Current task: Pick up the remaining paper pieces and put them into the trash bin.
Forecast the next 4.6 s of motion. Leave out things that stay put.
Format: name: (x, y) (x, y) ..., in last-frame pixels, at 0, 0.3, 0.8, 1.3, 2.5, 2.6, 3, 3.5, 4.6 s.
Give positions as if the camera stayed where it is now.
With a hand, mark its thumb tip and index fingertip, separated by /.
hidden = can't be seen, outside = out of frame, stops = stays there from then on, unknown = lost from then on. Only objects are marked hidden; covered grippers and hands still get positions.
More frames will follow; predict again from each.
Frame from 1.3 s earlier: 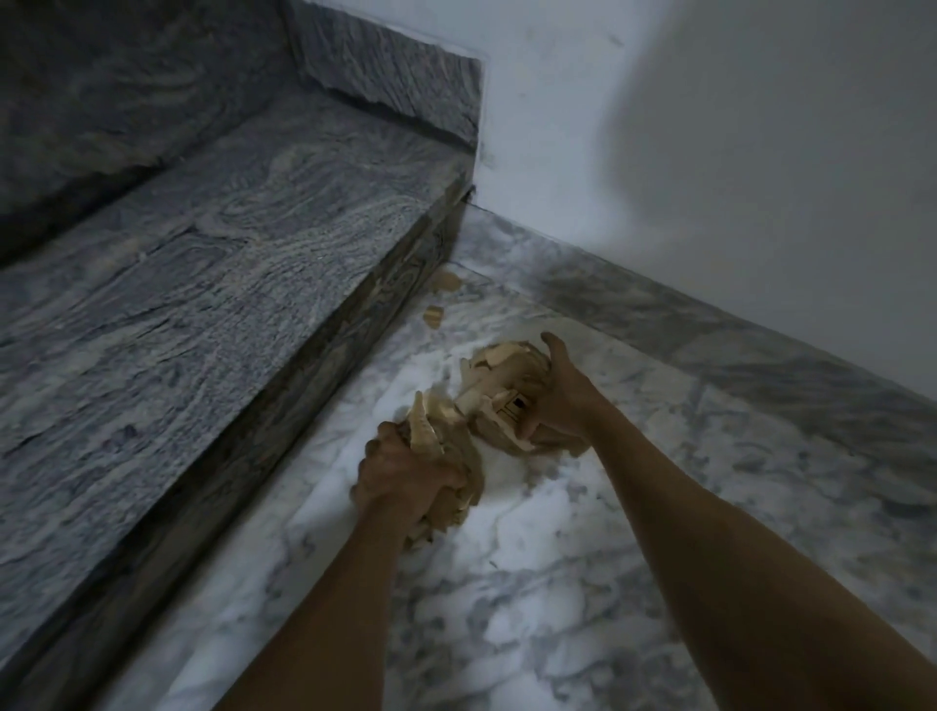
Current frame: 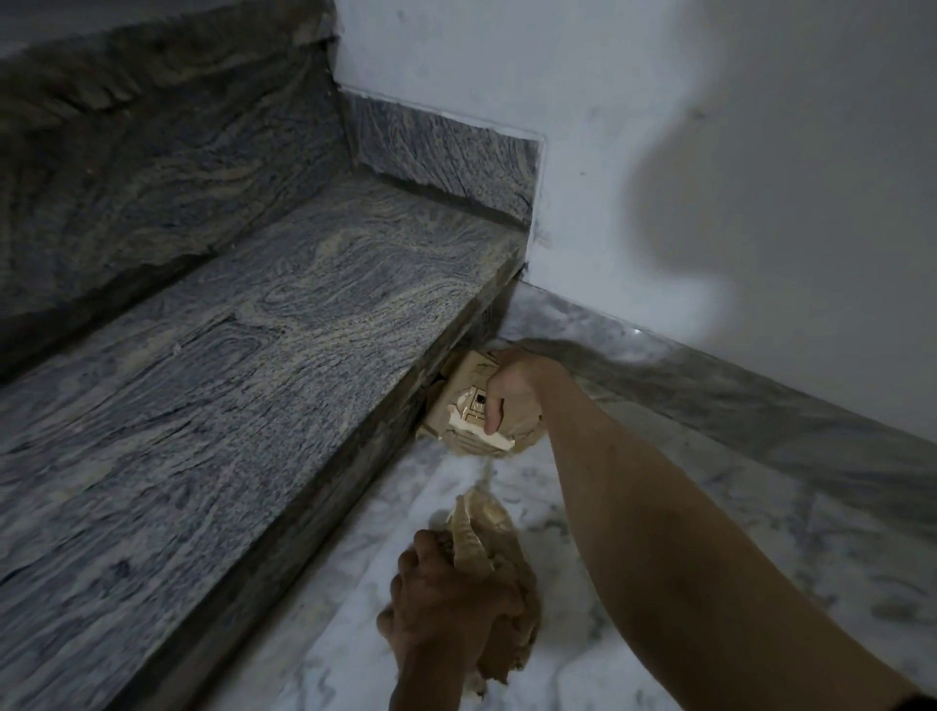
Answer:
crumpled bunch of brown paper pieces: (492, 579) (492, 580) (489, 581) (498, 592) (369, 556) (371, 555) (372, 545) (425, 660) hidden
bunch of brown paper pieces with printed label: (480, 406) (479, 407) (478, 412) (646, 512) (473, 422) (471, 421) (474, 438) (578, 671) hidden
left hand: (518, 582)/(434, 533) (515, 576)/(431, 529) (519, 585)/(432, 534) (533, 609)/(451, 559) (410, 579)/(325, 543) (410, 577)/(324, 544) (411, 573)/(327, 542) (483, 685)/(442, 635) unknown
right hand: (479, 412)/(494, 370) (463, 421)/(481, 372) (459, 434)/(479, 376) (625, 531)/(621, 486) (460, 434)/(473, 444) (459, 435)/(471, 445) (458, 458)/(467, 435) (550, 693)/(569, 639) unknown

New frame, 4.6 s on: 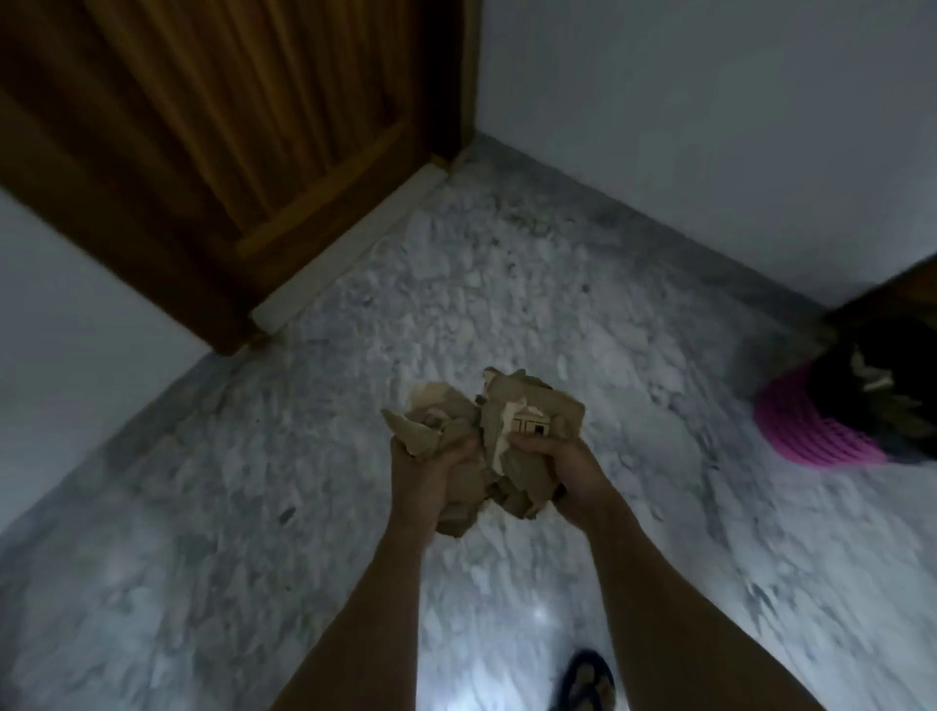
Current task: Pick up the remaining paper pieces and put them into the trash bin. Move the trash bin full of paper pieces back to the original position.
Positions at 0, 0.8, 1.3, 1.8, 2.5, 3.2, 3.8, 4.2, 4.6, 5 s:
crumpled bunch of brown paper pieces: (442, 447) (936, 351) (899, 370) (839, 392) hidden hidden hidden hidden hidden hidden
bunch of brown paper pieces with printed label: (527, 435) outside (924, 403) (875, 419) hidden hidden hidden hidden hidden hidden
pink trash bin with black liner: (861, 399) (861, 399) (861, 399) (861, 399) (923, 391) outside outside outside hidden hidden
left hand: (473, 438)/(458, 427) outside/(933, 356) outside/(879, 357) (850, 406)/(814, 367) (867, 342)/(850, 334) outside outside outside unknown
right hand: (505, 442)/(505, 425) outside (911, 397)/(916, 399) (879, 404)/(910, 441) outside outside outside unknown

